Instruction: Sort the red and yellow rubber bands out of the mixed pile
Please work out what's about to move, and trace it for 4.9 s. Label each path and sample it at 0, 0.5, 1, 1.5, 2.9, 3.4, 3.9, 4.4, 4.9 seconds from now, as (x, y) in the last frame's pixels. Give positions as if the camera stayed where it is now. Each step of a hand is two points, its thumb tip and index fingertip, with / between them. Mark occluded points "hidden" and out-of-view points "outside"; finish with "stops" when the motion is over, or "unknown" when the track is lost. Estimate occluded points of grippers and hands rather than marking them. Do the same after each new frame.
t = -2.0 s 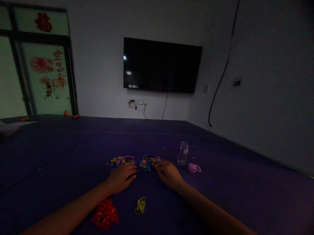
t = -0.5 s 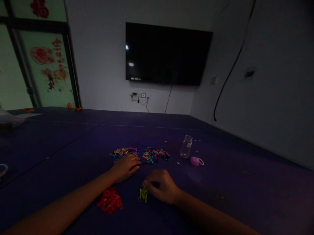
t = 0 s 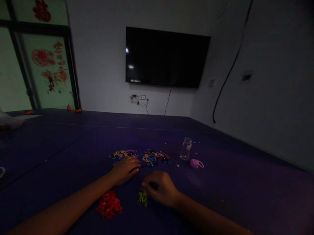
right hand: (143, 186)/(143, 190) (143, 186)/(145, 194) (151, 168)/(145, 167) (151, 162)/(144, 160) (149, 166)/(143, 167) (150, 164)/(144, 165) (150, 164)/(144, 162) (153, 162)/(146, 162) (149, 165)/(142, 162)

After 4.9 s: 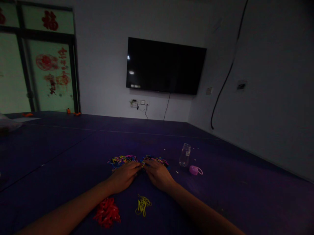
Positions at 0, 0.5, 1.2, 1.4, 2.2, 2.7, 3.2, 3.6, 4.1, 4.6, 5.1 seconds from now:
left hand: (134, 176)/(144, 169) (135, 175)/(144, 170) (134, 175)/(144, 168) (134, 176)/(144, 168) (134, 176)/(143, 167) (133, 175)/(143, 168) (133, 174)/(143, 166) (133, 175)/(144, 166) (134, 176)/(145, 167) (136, 178)/(140, 178) (136, 178)/(143, 177)
right hand: (148, 171)/(141, 168) (147, 174)/(140, 170) (147, 172)/(141, 171) (147, 172)/(141, 170) (146, 173)/(139, 170) (146, 173)/(140, 171) (146, 172)/(140, 169) (146, 174)/(139, 170) (146, 175)/(140, 173) (146, 175)/(143, 177) (145, 175)/(141, 177)

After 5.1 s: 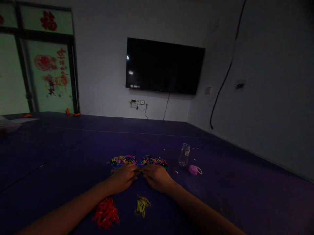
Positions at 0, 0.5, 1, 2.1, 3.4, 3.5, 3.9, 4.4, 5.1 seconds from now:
yellow rubber band: (140, 172) hidden hidden (141, 169) (142, 197) stops
left hand: (136, 179)/(142, 177) (136, 178)/(144, 174) (135, 177)/(144, 172) (136, 177)/(144, 168) (135, 177)/(143, 171) (135, 177)/(143, 171) (135, 177)/(142, 172) (135, 177)/(142, 172) (136, 177)/(141, 175)
right hand: (145, 176)/(140, 177) (144, 175)/(139, 175) (144, 175)/(140, 173) (145, 173)/(141, 175) (149, 164)/(149, 171) (149, 164)/(149, 171) (148, 167)/(146, 173) (146, 169)/(144, 173) (147, 170)/(144, 172)

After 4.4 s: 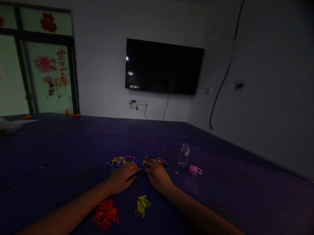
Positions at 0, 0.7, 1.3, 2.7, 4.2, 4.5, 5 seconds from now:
right hand: (146, 169)/(144, 174) (147, 171)/(144, 172) (149, 167)/(146, 165) (148, 170)/(145, 170) (144, 175)/(140, 174) stops

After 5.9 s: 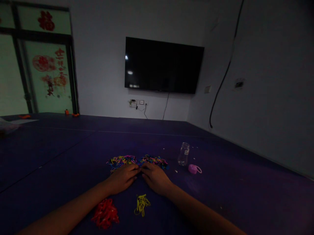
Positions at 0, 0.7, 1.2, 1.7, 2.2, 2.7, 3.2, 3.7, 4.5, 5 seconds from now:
right hand: (143, 176)/(139, 174) (143, 175)/(139, 174) (144, 175)/(140, 174) (144, 175)/(141, 175) (144, 175)/(140, 175) (144, 175)/(141, 176) (144, 175)/(140, 175) (147, 170)/(143, 164) (143, 174)/(140, 165) (144, 173)/(141, 168)

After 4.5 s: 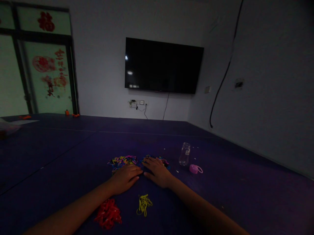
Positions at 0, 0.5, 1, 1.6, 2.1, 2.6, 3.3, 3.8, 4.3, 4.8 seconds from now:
right hand: (144, 174)/(141, 165) (146, 173)/(142, 168) (146, 174)/(143, 167) (148, 171)/(144, 169) (148, 170)/(145, 172) (147, 172)/(147, 175) (147, 172)/(144, 172) (147, 174)/(141, 170) stops

